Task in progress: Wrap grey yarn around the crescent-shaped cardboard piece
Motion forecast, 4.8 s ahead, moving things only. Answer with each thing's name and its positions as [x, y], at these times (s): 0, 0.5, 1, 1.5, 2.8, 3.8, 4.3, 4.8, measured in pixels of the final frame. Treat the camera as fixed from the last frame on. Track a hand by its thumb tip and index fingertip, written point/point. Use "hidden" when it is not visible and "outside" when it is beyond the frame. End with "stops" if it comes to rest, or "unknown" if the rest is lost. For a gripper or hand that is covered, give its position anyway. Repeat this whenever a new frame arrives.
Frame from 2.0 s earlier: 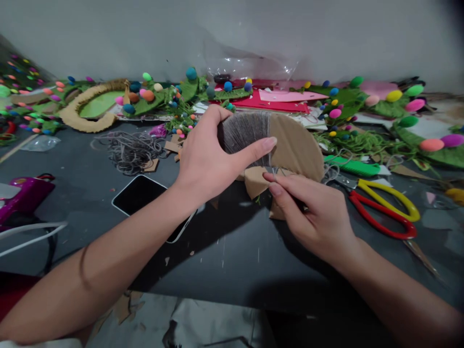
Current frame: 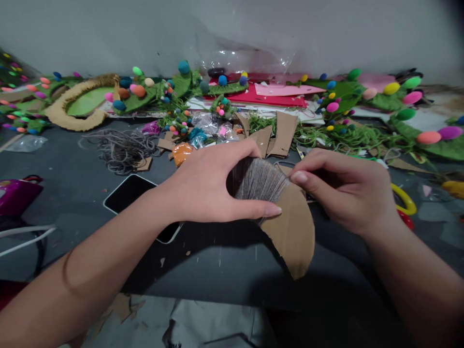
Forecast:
yarn-wrapped cardboard crescent: [267, 191] [267, 157] [252, 140] [244, 150] [258, 177] [272, 138] [262, 191] [262, 195]
grey yarn strand: [289, 177] [270, 185] [264, 167] [260, 175] [284, 172] [305, 156] [281, 191] [282, 187]
left hand: [279, 211]/[255, 174] [275, 162]/[247, 148] [261, 145]/[237, 134] [262, 154]/[222, 142] [238, 143]/[249, 139] [275, 175]/[265, 173] [271, 204]/[266, 181] [272, 205]/[271, 186]
right hand: [292, 177]/[293, 181] [272, 192]/[276, 186] [272, 183]/[265, 176] [267, 187]/[257, 183] [283, 174]/[292, 178] [302, 160]/[310, 162] [274, 195]/[287, 195] [275, 196]/[289, 195]

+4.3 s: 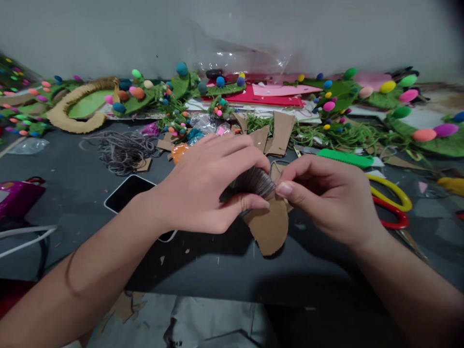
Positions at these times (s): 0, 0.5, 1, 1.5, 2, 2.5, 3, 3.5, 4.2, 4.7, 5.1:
yarn-wrapped cardboard crescent: [257, 189] [257, 193] [261, 192] [265, 194] [266, 191] [263, 184] [267, 186] [249, 168] [229, 182] [236, 210] [238, 222]
grey yarn strand: [276, 189] [275, 184] [280, 182] [280, 176] [280, 172] [281, 171] [279, 170] [266, 181] [257, 192] [266, 192] [267, 194]
left hand: [266, 201]/[261, 179] [266, 202]/[266, 184] [268, 202]/[269, 185] [273, 204]/[274, 179] [274, 197]/[269, 179] [270, 191]/[264, 170] [278, 190]/[271, 174] [258, 142]/[240, 151] [249, 161]/[228, 160] [255, 199]/[253, 187] [257, 209]/[256, 197]
right hand: [268, 193]/[281, 192] [269, 194]/[283, 192] [273, 188]/[286, 192] [283, 184]/[281, 186] [284, 185]/[279, 187] [283, 184]/[284, 185] [277, 184]/[276, 190] [268, 182]/[273, 197] [267, 198]/[263, 198] [272, 201]/[274, 197] [273, 198]/[270, 196]

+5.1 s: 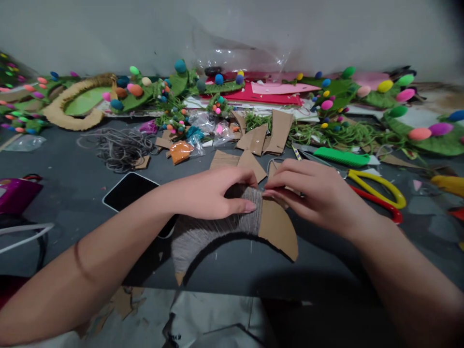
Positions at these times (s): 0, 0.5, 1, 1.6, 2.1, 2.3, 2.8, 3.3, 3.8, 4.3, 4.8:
yarn-wrapped cardboard crescent: [236, 218] [243, 219] [250, 171] [233, 178] [224, 216] [227, 219] [230, 222] [244, 180] [225, 170] [223, 179] [224, 205]
grey yarn strand: [264, 191] [267, 184] [263, 183] [259, 181] [260, 194] [261, 194] [266, 189] [266, 190] [261, 175] [265, 179] [260, 191]
left hand: [254, 206]/[254, 195] [261, 211]/[257, 197] [257, 160]/[250, 145] [249, 162]/[243, 158] [254, 201]/[252, 193] [258, 208]/[256, 200] [262, 217]/[259, 203] [256, 169]/[252, 158] [241, 152]/[235, 154] [243, 161]/[237, 162] [253, 188]/[252, 184]

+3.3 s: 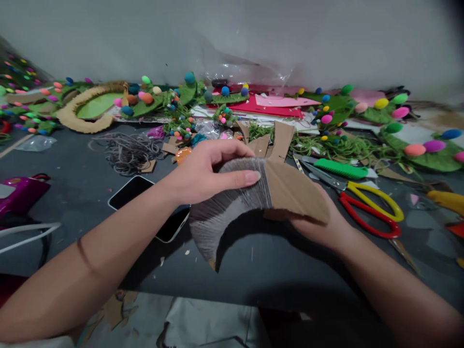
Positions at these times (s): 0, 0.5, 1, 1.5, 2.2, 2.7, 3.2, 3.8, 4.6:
yarn-wrapped cardboard crescent: [248, 189] [229, 177] [227, 186] [227, 211] [238, 226] [252, 189] [231, 180] [227, 183] [229, 224]
grey yarn strand: [268, 198] [264, 184] [267, 188] [262, 199] [270, 194] [272, 201] [260, 188] [262, 190] [266, 204]
left hand: [260, 178]/[256, 167] [245, 161]/[239, 162] [247, 170]/[241, 169] [256, 196]/[254, 191] [260, 218]/[265, 207] [260, 173]/[257, 168] [246, 167]/[240, 167] [245, 168]/[241, 168] [255, 217]/[260, 206]
right hand: [275, 205]/[270, 195] [273, 193]/[266, 191] [277, 194]/[271, 192] [268, 207]/[266, 203] [274, 198]/[274, 200] [273, 201]/[266, 198] [270, 197]/[265, 196] [273, 200]/[269, 200] [271, 207]/[271, 204]

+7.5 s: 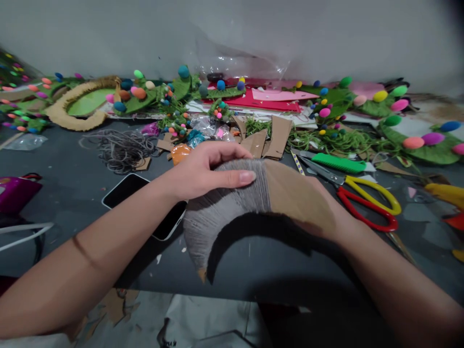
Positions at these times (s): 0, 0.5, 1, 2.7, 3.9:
yarn-wrapped cardboard crescent: [246, 191] [231, 172] [230, 173] [257, 192] [238, 178]
grey yarn strand: [268, 198] [262, 179] [266, 177] [270, 176] [263, 182]
left hand: [255, 178]/[254, 169] [245, 153]/[241, 155] [245, 158]/[239, 160] [258, 179]/[254, 174] [250, 164]/[240, 163]
right hand: [268, 203]/[263, 198] [267, 190]/[266, 195] [273, 186]/[274, 193] [277, 194]/[275, 189] [270, 191]/[267, 190]

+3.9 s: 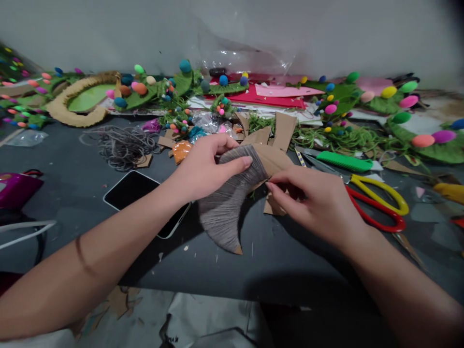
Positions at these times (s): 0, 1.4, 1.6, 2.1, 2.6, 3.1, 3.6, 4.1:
yarn-wrapped cardboard crescent: [241, 176] [232, 209] [231, 199] [239, 216] [242, 218] [248, 218] [247, 172] [239, 173]
grey yarn strand: [267, 181] [274, 170] [278, 167] [272, 184] [272, 180] [273, 180] [276, 182] [270, 173]
left hand: [254, 162]/[243, 161] [261, 196]/[255, 193] [258, 185]/[250, 184] [261, 207]/[259, 198] [261, 208]/[261, 200] [266, 207]/[263, 200] [258, 160]/[249, 160] [253, 153]/[244, 156]
right hand: [274, 190]/[271, 189] [289, 174]/[278, 169] [294, 167]/[285, 163] [274, 189]/[260, 183] [274, 183]/[273, 189] [275, 181]/[275, 188] [280, 184]/[275, 182] [274, 181]/[270, 181]

